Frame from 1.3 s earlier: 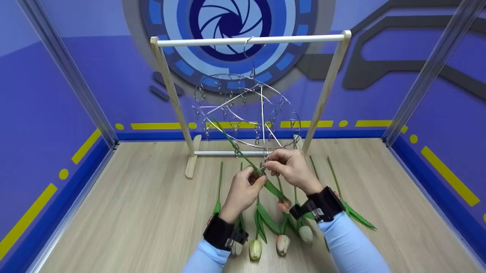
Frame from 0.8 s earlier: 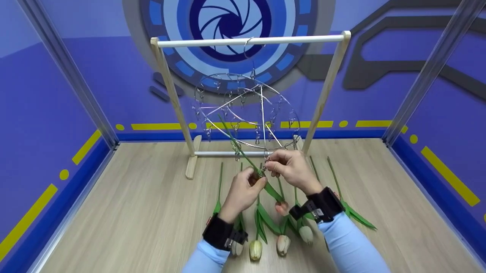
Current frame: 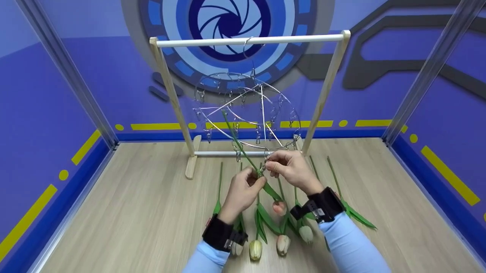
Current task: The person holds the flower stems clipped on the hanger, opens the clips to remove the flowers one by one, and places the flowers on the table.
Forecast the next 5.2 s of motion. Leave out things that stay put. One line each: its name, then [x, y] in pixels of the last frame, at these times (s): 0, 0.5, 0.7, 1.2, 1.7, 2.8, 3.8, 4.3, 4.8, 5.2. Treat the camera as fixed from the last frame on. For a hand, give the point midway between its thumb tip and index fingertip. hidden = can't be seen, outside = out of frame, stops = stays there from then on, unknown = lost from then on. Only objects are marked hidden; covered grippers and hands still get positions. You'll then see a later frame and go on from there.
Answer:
left hand: [265, 182] [265, 182] [265, 182] [265, 181] [265, 181] [263, 184] [263, 187] [262, 188] [259, 187] [253, 186]
right hand: [269, 167] [269, 169] [269, 169] [270, 169] [271, 168] [271, 168] [272, 167] [274, 166] [274, 162] [275, 157]

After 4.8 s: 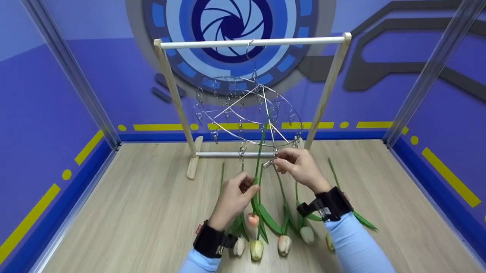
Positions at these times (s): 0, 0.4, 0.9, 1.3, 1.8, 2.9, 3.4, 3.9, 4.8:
pink tulip with green stem: [257, 170] [252, 172] [243, 175] [236, 177] [227, 179] [215, 182] [209, 182] [204, 187] [202, 196]
left hand: [260, 188] [255, 187] [244, 188] [236, 188] [226, 188] [212, 192] [209, 193] [207, 196] [203, 205]
right hand: [276, 163] [277, 158] [280, 160] [284, 162] [293, 164] [299, 181] [297, 182] stops

